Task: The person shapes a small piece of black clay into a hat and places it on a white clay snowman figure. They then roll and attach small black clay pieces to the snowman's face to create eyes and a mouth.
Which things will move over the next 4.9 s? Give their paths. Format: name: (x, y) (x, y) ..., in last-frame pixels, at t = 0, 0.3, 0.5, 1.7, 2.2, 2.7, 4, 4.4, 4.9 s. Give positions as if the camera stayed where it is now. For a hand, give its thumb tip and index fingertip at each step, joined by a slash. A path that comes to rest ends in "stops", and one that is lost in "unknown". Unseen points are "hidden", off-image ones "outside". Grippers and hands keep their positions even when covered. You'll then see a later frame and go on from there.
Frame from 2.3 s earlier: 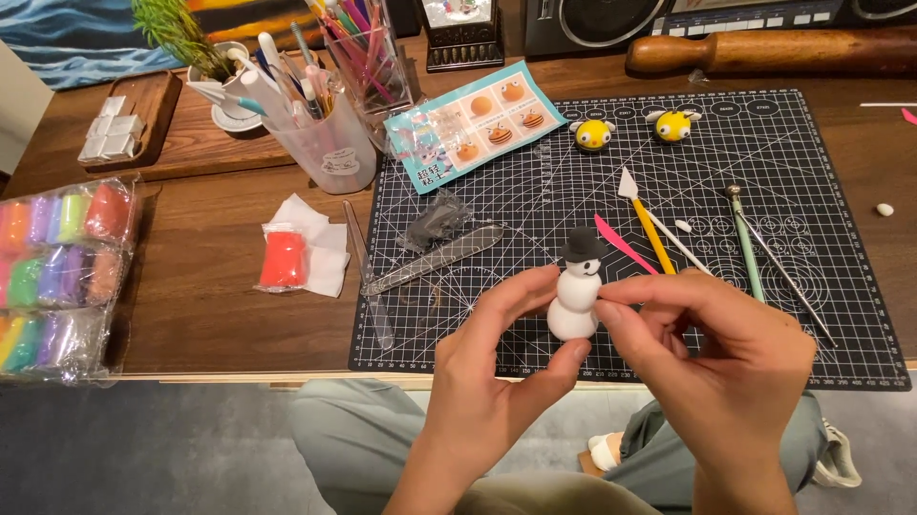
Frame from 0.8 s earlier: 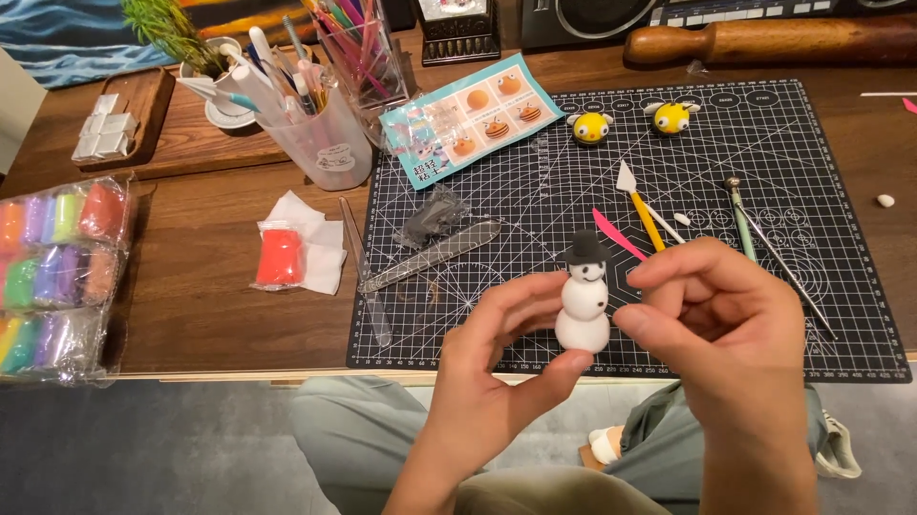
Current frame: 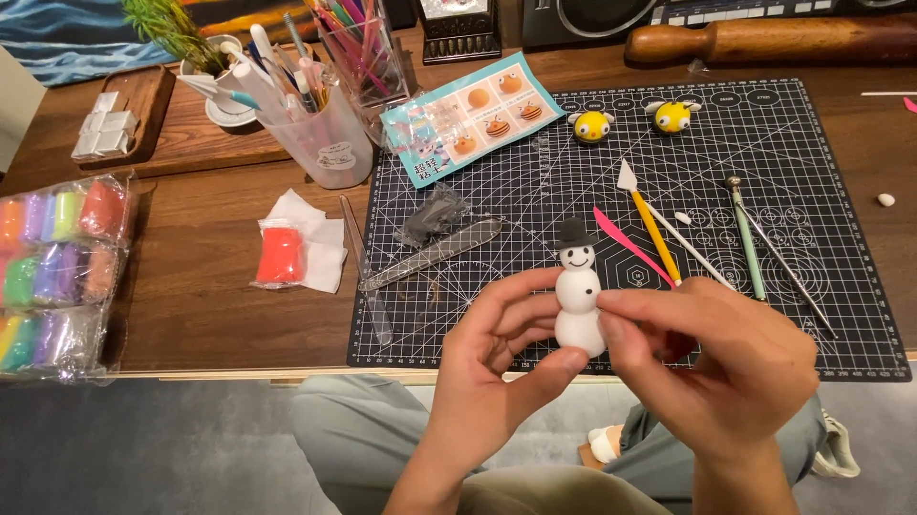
white clay snowman with black hat: (577, 290) (577, 292) (575, 291) (566, 285) stops
left hand: (584, 356)/(562, 281) (584, 358)/(564, 282) (581, 357)/(560, 278) (572, 343)/(553, 272) (571, 342)/(551, 271) stops
right hand: (610, 302)/(611, 299) (605, 304)/(605, 303) (601, 305)/(601, 303) (594, 287)/(586, 284) (592, 286)/(590, 287) (600, 291)/(605, 278) (594, 296)/(590, 288) (607, 294)/(598, 283) (601, 290)/(587, 293)

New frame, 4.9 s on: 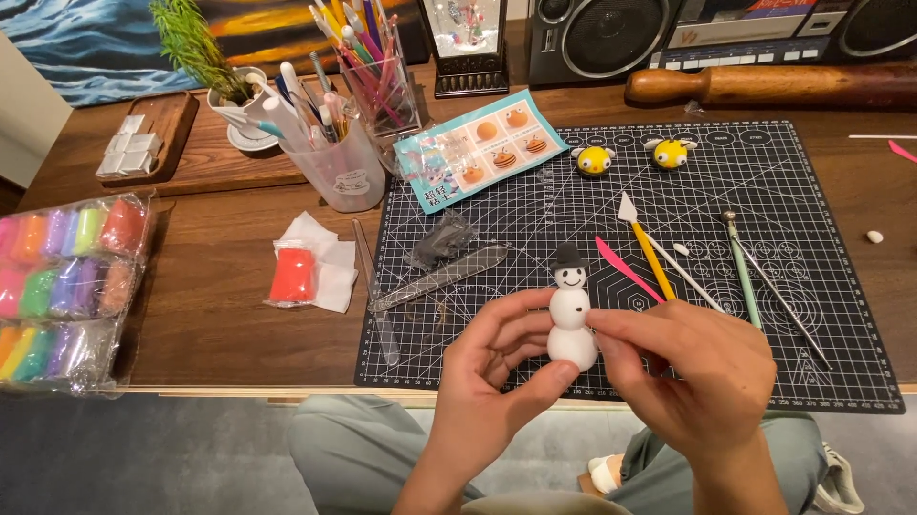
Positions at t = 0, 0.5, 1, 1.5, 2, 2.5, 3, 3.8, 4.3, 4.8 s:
white clay snowman with black hat: (570, 308) (570, 307) (568, 307) (570, 307) (572, 313) (569, 311) (575, 319) (606, 353) (605, 361) (599, 345)
left hand: (574, 367)/(556, 298) (573, 368)/(556, 299) (571, 368)/(554, 299) (572, 369)/(554, 299) (568, 372)/(556, 303) (565, 369)/(556, 302) (565, 371)/(564, 307) (578, 398)/(592, 335) (573, 398)/(596, 345) (564, 389)/(585, 331)
right hand: (608, 316)/(595, 318) (608, 318)/(598, 313) (607, 324)/(594, 312) (607, 332)/(595, 313) (616, 324)/(588, 315) (613, 324)/(589, 314) (611, 319)/(585, 320) (636, 349)/(636, 349) (631, 359)/(644, 357) (638, 348)/(633, 338)

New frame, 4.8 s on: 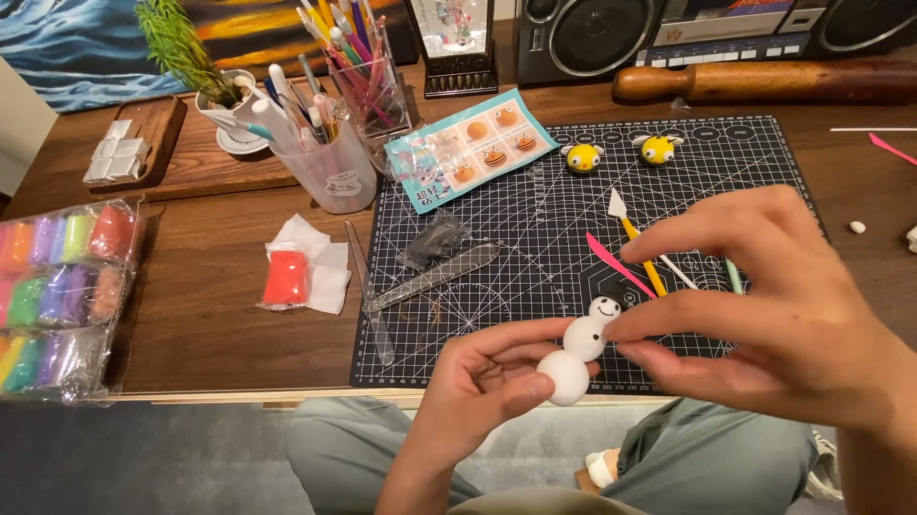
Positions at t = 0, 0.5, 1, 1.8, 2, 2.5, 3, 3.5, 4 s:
white clay snowman with black hat: (586, 338) (556, 308) (551, 306) (547, 301) (546, 299) (542, 297) stops
left hand: (552, 382)/(573, 325) (546, 366)/(540, 299) (544, 364)/(535, 296) (541, 359)/(530, 292) (539, 358)/(528, 291) (539, 355)/(527, 290) (537, 355)/(525, 291) (535, 353)/(522, 290) (531, 348)/(520, 285)
right hand: (624, 339)/(618, 330) (608, 331)/(586, 321) (592, 339)/(575, 318) (577, 338)/(566, 312) (578, 338)/(567, 313) (569, 348)/(562, 303) (569, 356)/(563, 305) (572, 351)/(566, 301) (571, 346)/(568, 291)

